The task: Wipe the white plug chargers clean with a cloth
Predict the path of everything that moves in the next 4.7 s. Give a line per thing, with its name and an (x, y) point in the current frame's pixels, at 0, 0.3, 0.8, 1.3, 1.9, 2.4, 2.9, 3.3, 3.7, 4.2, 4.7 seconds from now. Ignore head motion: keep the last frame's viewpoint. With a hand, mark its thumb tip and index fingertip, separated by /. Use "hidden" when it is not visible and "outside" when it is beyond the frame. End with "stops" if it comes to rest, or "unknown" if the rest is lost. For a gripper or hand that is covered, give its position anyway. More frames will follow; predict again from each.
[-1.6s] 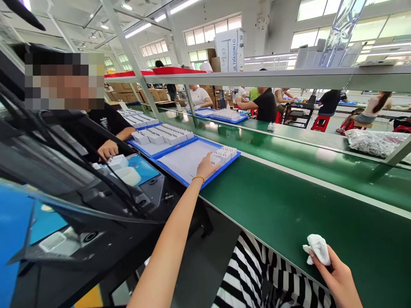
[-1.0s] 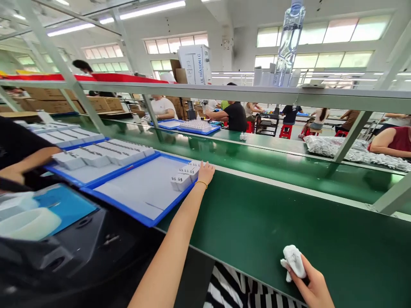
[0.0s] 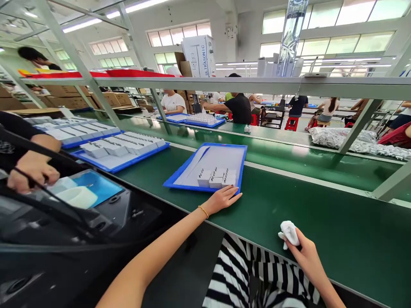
blue plastic tray: (212, 168) (229, 172) (237, 178) (235, 181) (222, 184) (193, 174) (187, 174) (181, 173) stops
white cloth: (288, 234) (290, 234) (292, 229) (293, 230) (313, 231) (313, 231) (304, 226) (300, 226) (296, 222) (287, 218) (288, 231)
left hand: (231, 196)/(242, 195) (205, 214)/(220, 213) (216, 208)/(226, 197) (276, 195)/(275, 192) (247, 213)/(245, 209) (193, 201)/(196, 200) unknown
right hand: (284, 238)/(282, 232) (284, 238)/(283, 234) (288, 233)/(286, 226) (288, 233)/(285, 225) (307, 232)/(308, 222) (306, 232)/(307, 224) (297, 229)/(298, 218) (295, 229)/(294, 218) (293, 225)/(290, 216) (286, 223)/(285, 223) (280, 235)/(282, 232)

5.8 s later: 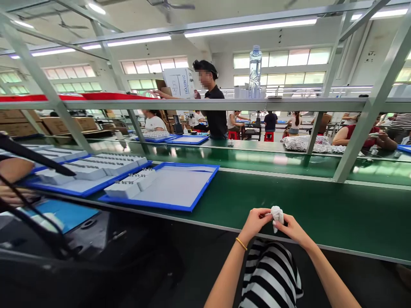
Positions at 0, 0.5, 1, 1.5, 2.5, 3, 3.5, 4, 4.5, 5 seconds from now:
left hand: (276, 215)/(277, 213) (276, 216)/(278, 213) (275, 218)/(277, 216) (273, 211)/(274, 210) (270, 212)/(270, 212) (272, 213)/(272, 214) (271, 212)/(270, 212) (269, 210)/(269, 208) (268, 209)/(265, 209) (269, 209)/(266, 211)

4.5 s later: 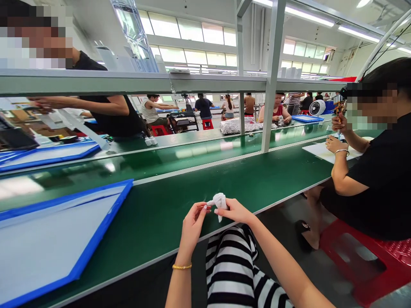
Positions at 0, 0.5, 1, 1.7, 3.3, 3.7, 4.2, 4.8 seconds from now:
white cloth: (219, 203) (219, 203) (227, 190) (252, 163) (215, 191) (220, 199) (214, 197) (205, 191)
white plug charger: hidden hidden hidden (272, 154) (201, 205) (203, 209) stops
left hand: (208, 206)/(208, 206) (209, 207)/(210, 208) (211, 208)/(212, 207) (211, 208)/(213, 208) (215, 209)/(203, 192) (217, 209)/(204, 193) (217, 209)/(204, 193) (217, 210)/(209, 207)
right hand: (213, 212)/(215, 212) (214, 212)/(214, 212) (216, 212)/(217, 192) (243, 171)/(247, 162) (213, 203)/(218, 197) (213, 202)/(225, 204) (211, 206)/(220, 203) (209, 201)/(213, 203)

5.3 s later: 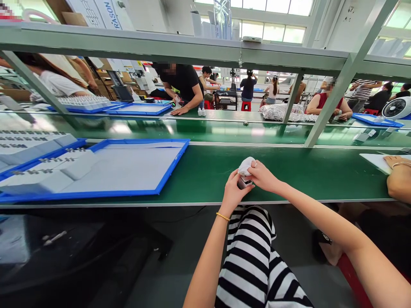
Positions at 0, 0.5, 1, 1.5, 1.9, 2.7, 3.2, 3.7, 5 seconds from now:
white cloth: (246, 166) (245, 168) (246, 170) (246, 171) (247, 171) (247, 171) (252, 164) (248, 171) (251, 173)
right hand: (246, 175)/(248, 179) (247, 176)/(248, 180) (251, 177)/(251, 183) (250, 179)/(253, 184) (252, 178)/(255, 184) (251, 178)/(255, 184) (251, 177)/(256, 175) (254, 179)/(254, 180) (257, 180)/(258, 183)

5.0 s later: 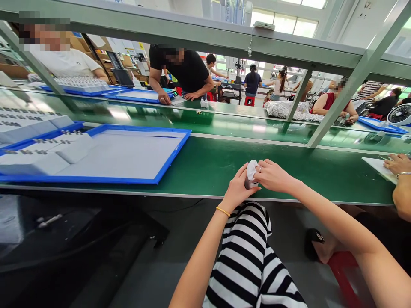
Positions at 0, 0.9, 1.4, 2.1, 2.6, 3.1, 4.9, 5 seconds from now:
white cloth: (252, 169) (253, 172) (271, 177) (267, 180) (265, 180) (264, 181) (345, 149) (338, 150)
white plug charger: (250, 182) (251, 184) (239, 177) (184, 175) (125, 164) (113, 165) (105, 166) (105, 166)
left hand: (259, 187)/(254, 168) (259, 188)/(258, 175) (241, 184)/(240, 162) (190, 177)/(179, 165) (135, 164)/(120, 154) (126, 166)/(100, 157) (236, 177)/(237, 172) (235, 176)/(236, 172)
right hand: (259, 177)/(259, 180) (255, 180)/(260, 183) (273, 171)/(265, 178) (269, 175)/(262, 182) (266, 177)/(262, 186) (266, 177)/(262, 189) (325, 148)/(337, 148) (324, 151)/(332, 151)

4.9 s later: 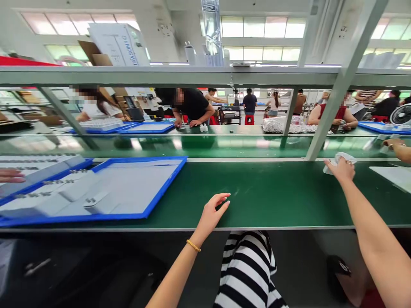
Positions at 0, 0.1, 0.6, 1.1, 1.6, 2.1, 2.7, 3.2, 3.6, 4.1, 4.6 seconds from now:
white cloth: (345, 159) (337, 161) (302, 162) (237, 193) (243, 181) (238, 194) (229, 191) (227, 193) (226, 195) (235, 193) (247, 202)
white plug charger: (329, 169) (328, 169) (297, 170) (234, 208) (232, 203) (228, 204) (228, 206) (229, 206) (228, 208) (228, 207) (218, 201)
left hand: (227, 203)/(230, 197) (227, 202)/(229, 196) (227, 201)/(229, 197) (236, 216)/(230, 188) (238, 213)/(227, 189) (237, 213)/(227, 188) (237, 213)/(227, 189) (237, 213)/(231, 195) (235, 212)/(232, 196) (235, 212)/(232, 194) (221, 206)/(213, 186)
right hand: (323, 160)/(336, 159) (323, 163)/(332, 162) (294, 166)/(300, 167) (238, 208)/(243, 205) (239, 190)/(245, 195) (234, 203)/(239, 202) (233, 198)/(231, 199) (234, 202)/(229, 202) (234, 202)/(232, 204) (230, 200)/(237, 202) (242, 203)/(242, 206)

